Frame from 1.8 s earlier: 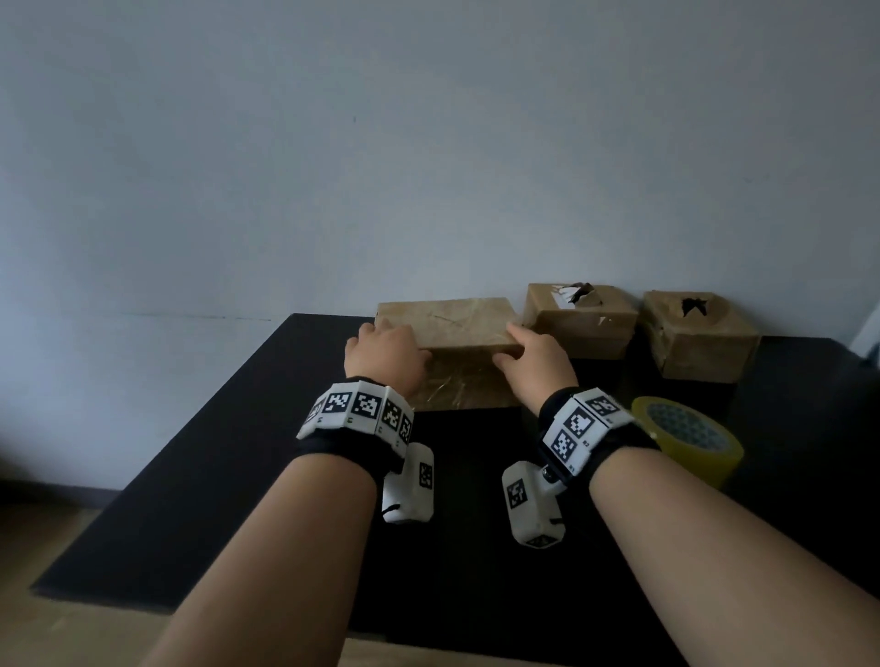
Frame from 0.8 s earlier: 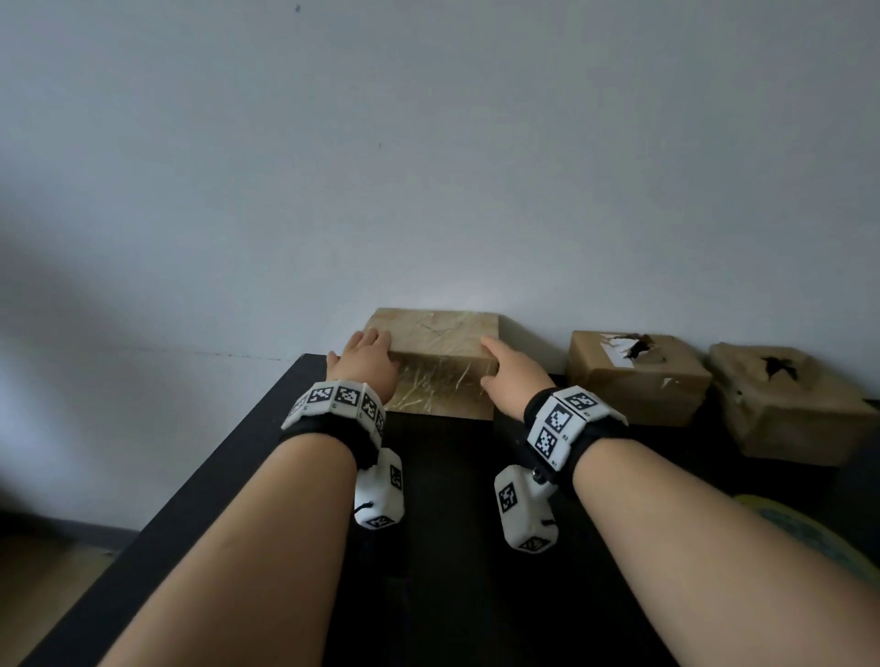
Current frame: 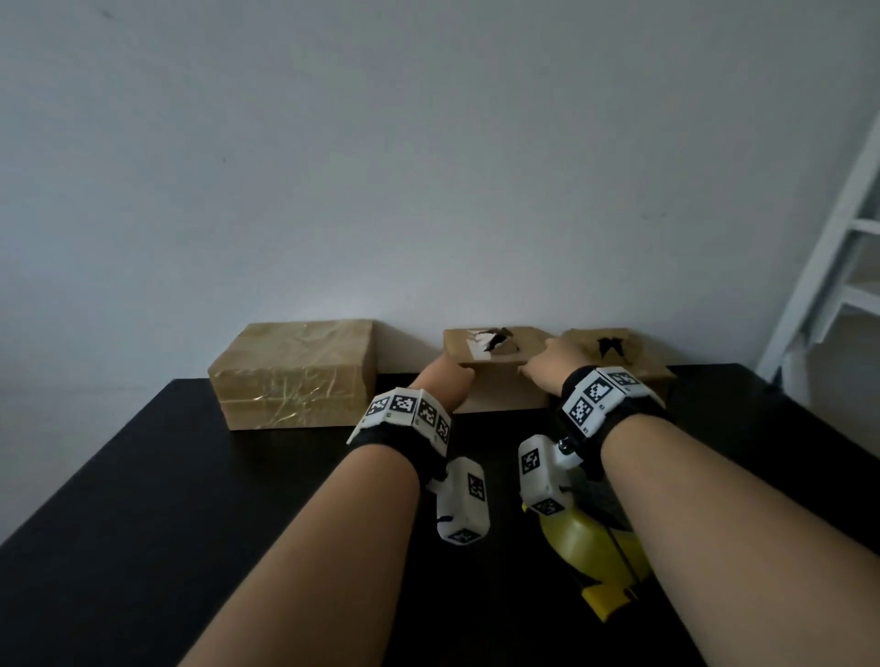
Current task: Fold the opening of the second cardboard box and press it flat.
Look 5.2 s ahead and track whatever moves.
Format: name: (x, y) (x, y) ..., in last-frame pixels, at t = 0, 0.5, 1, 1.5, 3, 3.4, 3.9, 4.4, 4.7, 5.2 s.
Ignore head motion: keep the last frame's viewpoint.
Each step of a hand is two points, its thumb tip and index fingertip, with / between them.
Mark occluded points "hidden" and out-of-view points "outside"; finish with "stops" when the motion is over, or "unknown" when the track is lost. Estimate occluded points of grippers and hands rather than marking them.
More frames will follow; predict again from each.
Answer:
small cardboard box with torn white label: (496, 366) (485, 381) (437, 407) (385, 525) (381, 512) (381, 505) (379, 506) (379, 512) (379, 507) (402, 525)
left hand: (466, 372)/(464, 374) (439, 367)/(439, 391) (386, 396)/(378, 404) (323, 515)/(323, 528) (361, 532)/(339, 490) (358, 509)/(302, 475) (354, 503)/(285, 466) (390, 489)/(293, 473) (381, 479)/(291, 462) (386, 458)/(378, 420)
right hand: (530, 369)/(540, 363) (528, 364)/(534, 371) (483, 371)/(497, 374) (423, 466)/(449, 476) (422, 487)/(442, 463) (408, 496)/(457, 458) (393, 513)/(461, 456) (393, 518)/(460, 467) (390, 510)/(457, 461) (453, 468)/(457, 502)

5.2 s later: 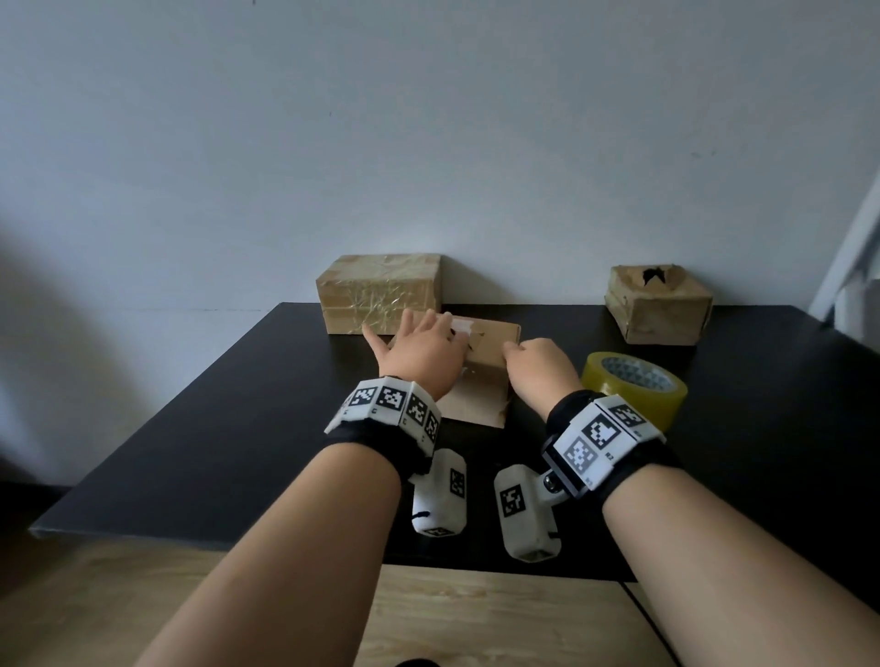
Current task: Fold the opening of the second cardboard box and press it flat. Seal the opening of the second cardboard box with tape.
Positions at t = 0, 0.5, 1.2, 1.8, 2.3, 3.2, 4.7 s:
small cardboard box with torn white label: (467, 371) (475, 366) (454, 364) (477, 340) stops
roll of yellowish clear tape: (635, 389) (635, 389) (591, 378) (561, 348) (554, 352) (581, 368) (551, 387)
left hand: (456, 327)/(449, 308) (463, 338)/(463, 328) (502, 362)/(496, 334) (554, 309)/(554, 301) (532, 289)/(533, 291) (530, 315)/(530, 308) (387, 265)/(397, 259)
right hand: (507, 342)/(509, 373) (532, 338)/(534, 327) (608, 375)/(605, 365) (575, 342)/(562, 311) (554, 351)/(549, 334) (553, 318)/(604, 347) (525, 317)/(559, 345)

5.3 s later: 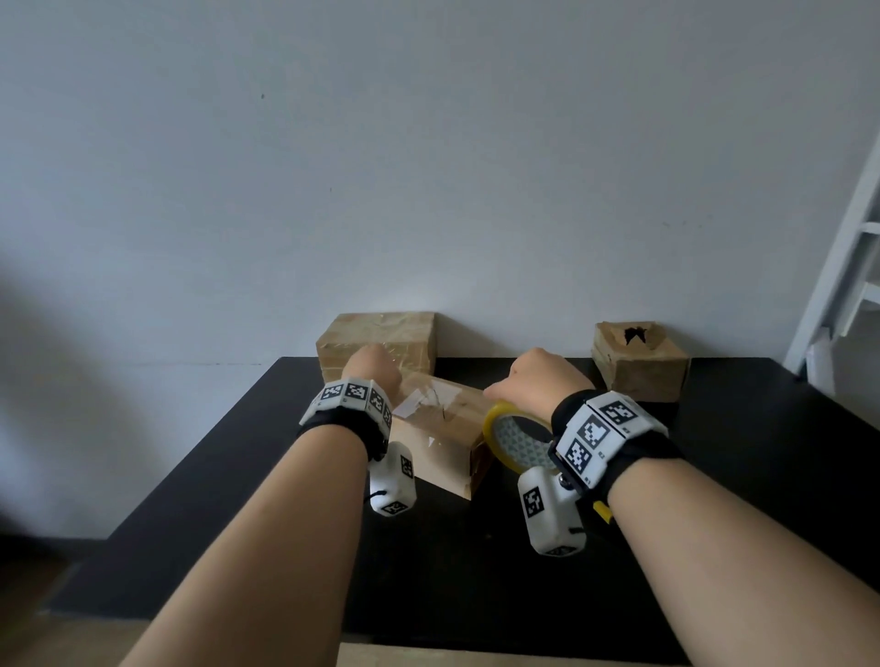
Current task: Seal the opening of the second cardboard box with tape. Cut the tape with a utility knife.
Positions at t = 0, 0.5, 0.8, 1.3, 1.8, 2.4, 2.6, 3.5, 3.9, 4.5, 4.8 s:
small cardboard box with torn white label: (439, 428) (439, 428) (439, 428) (446, 432) (447, 442) (449, 446) (439, 448) (416, 439) (418, 442) (428, 480) (426, 475)
roll of yellowish clear tape: (523, 439) (521, 444) (524, 449) (525, 452) (525, 462) (528, 471) (525, 467) (522, 439) (526, 434) (526, 443) (526, 443)
yellow and black utility knife: (600, 507) (600, 507) hidden hidden hidden hidden hidden hidden hidden (597, 503) (590, 446)
left hand: (386, 374)/(389, 378) (390, 383)/(393, 389) (389, 394)/(391, 381) (438, 389)/(420, 377) (442, 391)/(429, 367) (457, 415)/(459, 390) (453, 410)/(446, 387) (464, 396)/(414, 377) (467, 406)/(441, 376) (454, 402)/(464, 410) (452, 406)/(465, 399)
right hand: (491, 396)/(512, 402) (496, 407)/(522, 408) (492, 410)/(518, 413) (497, 413)/(520, 415) (501, 416)/(522, 424) (500, 415)/(515, 430) (494, 412)/(509, 428) (503, 383)/(497, 391) (545, 379)/(529, 382) (575, 498)/(590, 465) (585, 420)/(587, 436)

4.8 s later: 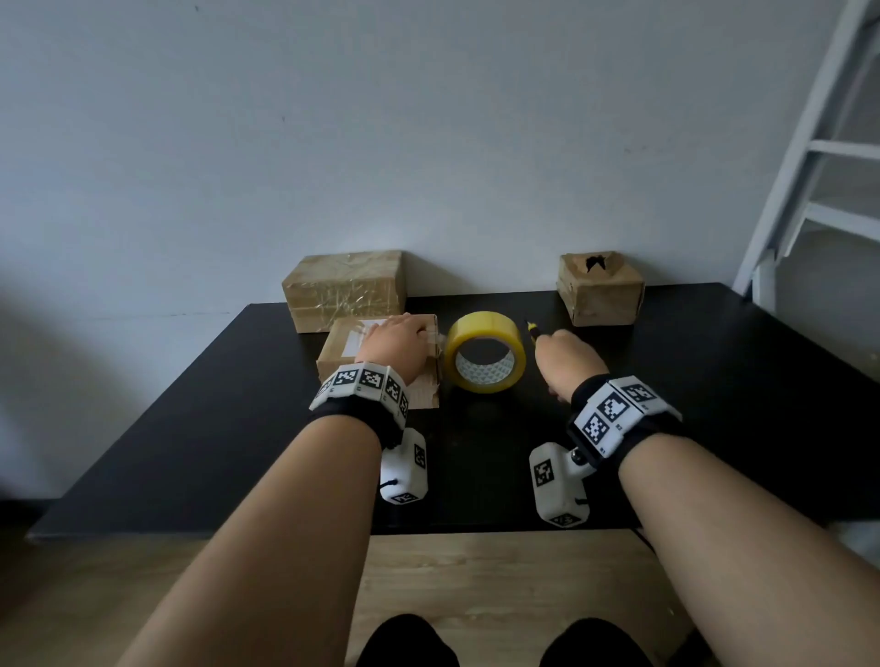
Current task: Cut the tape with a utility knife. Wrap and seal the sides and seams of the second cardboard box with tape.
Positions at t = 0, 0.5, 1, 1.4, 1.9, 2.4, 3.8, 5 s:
small cardboard box with torn white label: (378, 359) (377, 361) (377, 361) (377, 362) (379, 365) (381, 360) (368, 353) (420, 359)
roll of yellowish clear tape: (484, 352) (484, 352) (484, 352) (484, 352) (484, 352) (484, 352) (492, 337) (503, 304)
yellow and black utility knife: (542, 351) (482, 386) (462, 386) (466, 395) (537, 342) (550, 406) hidden (545, 394)
left hand: (418, 331)/(430, 327) (416, 332)/(421, 320) (416, 332)/(423, 322) (417, 334)/(425, 323) (418, 336)/(437, 331) (439, 341)/(434, 351) (435, 347)/(427, 334) (448, 339)/(425, 337)
right hand: (542, 336)/(545, 353) (474, 353)/(463, 317) (463, 370)/(447, 348) (468, 373)/(452, 373) (535, 331)/(534, 339) (531, 392)/(545, 387) (489, 335)/(489, 331) (510, 299)/(507, 286)

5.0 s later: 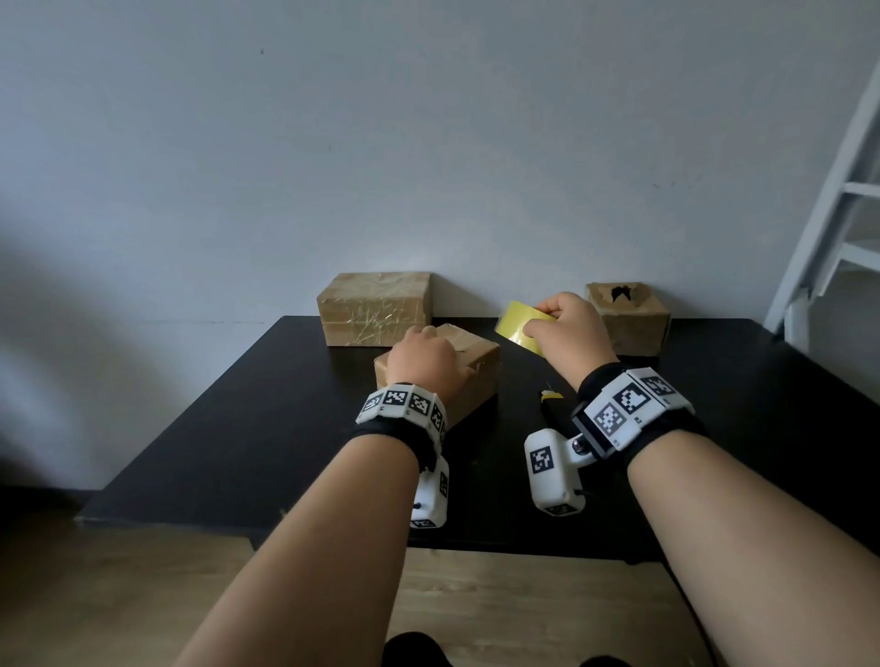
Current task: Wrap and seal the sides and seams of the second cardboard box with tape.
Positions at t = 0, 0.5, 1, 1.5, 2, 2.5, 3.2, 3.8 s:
roll of yellowish clear tape: (529, 329) (522, 341) (520, 345) (520, 363) (516, 383) (510, 368) (517, 375) (510, 380)
left hand: (473, 360)/(450, 357) (464, 317)/(471, 326) (481, 319)/(475, 331) (467, 298)/(465, 307) (462, 306)/(459, 320) (434, 307)/(438, 315) (414, 318)/(405, 325) (414, 335)/(399, 343)
right hand: (535, 325)/(533, 311) (524, 324)/(523, 318) (513, 321)/(517, 316) (494, 321)/(517, 343) (499, 328)/(505, 348) (490, 332)/(507, 353) (489, 325)/(495, 336) (480, 336)/(505, 350)

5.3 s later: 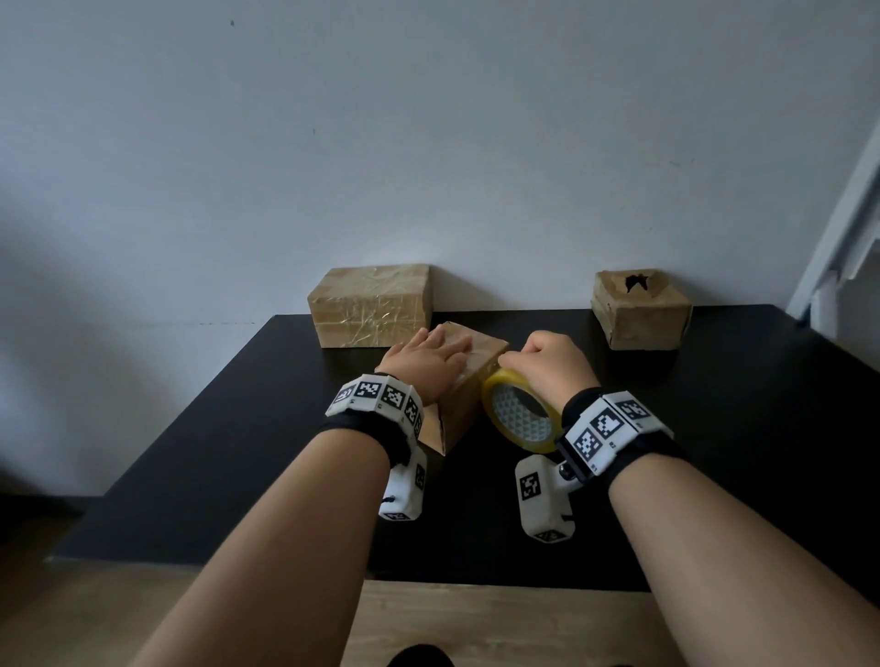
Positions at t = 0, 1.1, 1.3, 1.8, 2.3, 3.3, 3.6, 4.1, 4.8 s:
small cardboard box with torn white label: (447, 384) (447, 386) (436, 380) (443, 379) (433, 374) (438, 378) (433, 381) (423, 366) (418, 386)
roll of yellowish clear tape: (523, 410) (526, 364) (501, 330) (529, 397) (499, 410) (504, 371) (495, 348) (503, 396) (492, 422)
left hand: (457, 358)/(465, 335) (460, 370)/(460, 326) (444, 347)/(453, 336) (435, 338)/(437, 336) (416, 330)/(412, 310) (442, 357)/(444, 324) (438, 334)/(443, 322) (407, 325)/(405, 329) (372, 343)/(378, 345)
right hand: (502, 358)/(520, 366) (497, 300)/(524, 322) (481, 272)/(504, 302) (500, 348)/(524, 356) (482, 359)/(495, 369) (484, 309)/(494, 345) (486, 303)/(492, 321) (489, 338)/(497, 374) (467, 388)/(478, 402)

